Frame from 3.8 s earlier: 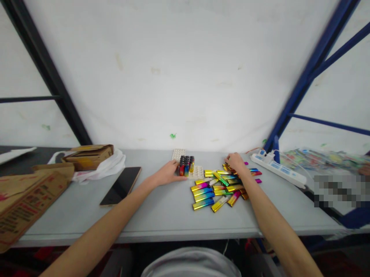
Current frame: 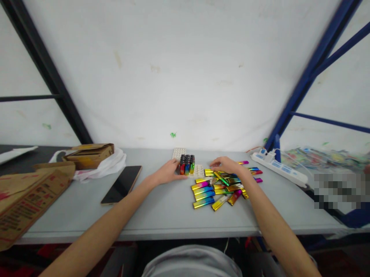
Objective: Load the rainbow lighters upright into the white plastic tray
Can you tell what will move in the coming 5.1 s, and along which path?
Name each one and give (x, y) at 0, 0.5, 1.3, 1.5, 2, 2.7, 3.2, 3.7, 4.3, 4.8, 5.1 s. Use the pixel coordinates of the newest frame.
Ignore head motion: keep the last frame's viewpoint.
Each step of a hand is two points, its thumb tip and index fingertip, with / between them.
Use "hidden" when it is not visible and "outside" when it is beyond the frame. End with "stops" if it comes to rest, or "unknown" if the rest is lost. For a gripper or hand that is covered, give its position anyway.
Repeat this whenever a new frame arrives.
gold and silver lighter: (211, 171) (212, 158) (205, 155) (204, 156) (204, 158) (204, 159) (200, 162) (195, 167) (193, 167) stops
right hand: (212, 169)/(209, 168) (213, 159)/(212, 159) (202, 151)/(204, 159) (199, 154)/(206, 163) (199, 157)/(206, 164) (201, 160)/(207, 166) (196, 161)/(203, 169) (190, 168)/(196, 171) (189, 169)/(194, 169) (192, 172)/(197, 174) (208, 180)/(207, 177)

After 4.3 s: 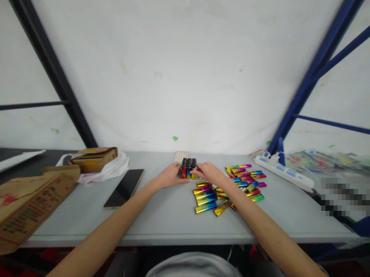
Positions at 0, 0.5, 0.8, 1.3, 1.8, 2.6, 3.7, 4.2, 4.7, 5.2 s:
gold metallic lighter: (205, 184) (205, 184) (205, 184) (205, 177) (207, 162) (208, 161) (203, 158) (201, 160) (199, 163) (198, 164)
right hand: (191, 172)/(196, 173) (195, 176)/(199, 178) (210, 184)/(209, 181) (210, 179)/(209, 177) (208, 154)/(205, 158) (203, 161)/(208, 168) (202, 158)/(201, 163) (200, 158)/(201, 165) (197, 163)/(200, 167) (203, 170)/(203, 167)

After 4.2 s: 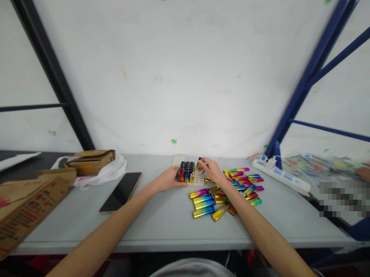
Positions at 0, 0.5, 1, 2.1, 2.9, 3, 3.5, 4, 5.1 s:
green and gold lighter: (209, 180) (209, 180) (209, 180) (207, 162) (208, 164) (208, 164) (206, 166) (201, 167) (197, 169)
right hand: (198, 161)/(200, 168) (196, 166)/(198, 170) (201, 173)/(201, 170) (204, 157)/(203, 164) (203, 163)/(209, 170) (202, 163)/(208, 170) (199, 163)/(205, 171) (198, 166)/(204, 172) (201, 193)/(199, 189)

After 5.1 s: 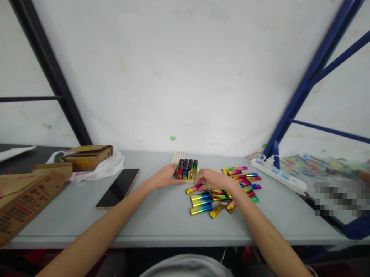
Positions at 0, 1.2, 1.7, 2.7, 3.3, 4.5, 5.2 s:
magenta and gold lighter: (194, 188) (204, 161) (205, 164) (200, 166) (196, 169) stops
pink and gold lighter: hidden hidden hidden hidden hidden (237, 166) (223, 158)
right hand: (200, 191)/(197, 187) (198, 161)/(202, 169) (199, 164)/(204, 170) (197, 165)/(201, 171) (196, 168)/(199, 170) (235, 167)/(236, 167) (223, 158)/(222, 159)

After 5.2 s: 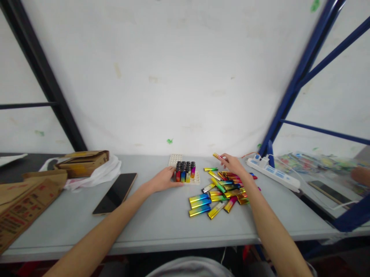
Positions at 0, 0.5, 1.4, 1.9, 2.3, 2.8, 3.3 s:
pink and gold lighter: (220, 158) (207, 161) (204, 164) (204, 160) (197, 169) (194, 172) (193, 173)
right hand: (219, 159)/(218, 160) (206, 154)/(205, 160) (198, 162)/(204, 171) (198, 159)/(201, 166) (193, 168)/(201, 176) (192, 174)/(198, 179) (208, 191)/(206, 188)

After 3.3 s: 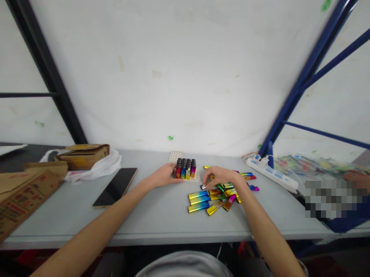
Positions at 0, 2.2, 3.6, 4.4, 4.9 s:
gold and silver lighter: (207, 185) hidden (192, 174) stops
green and gold lighter: (217, 183) (217, 183) (218, 182) (207, 159) (206, 157)

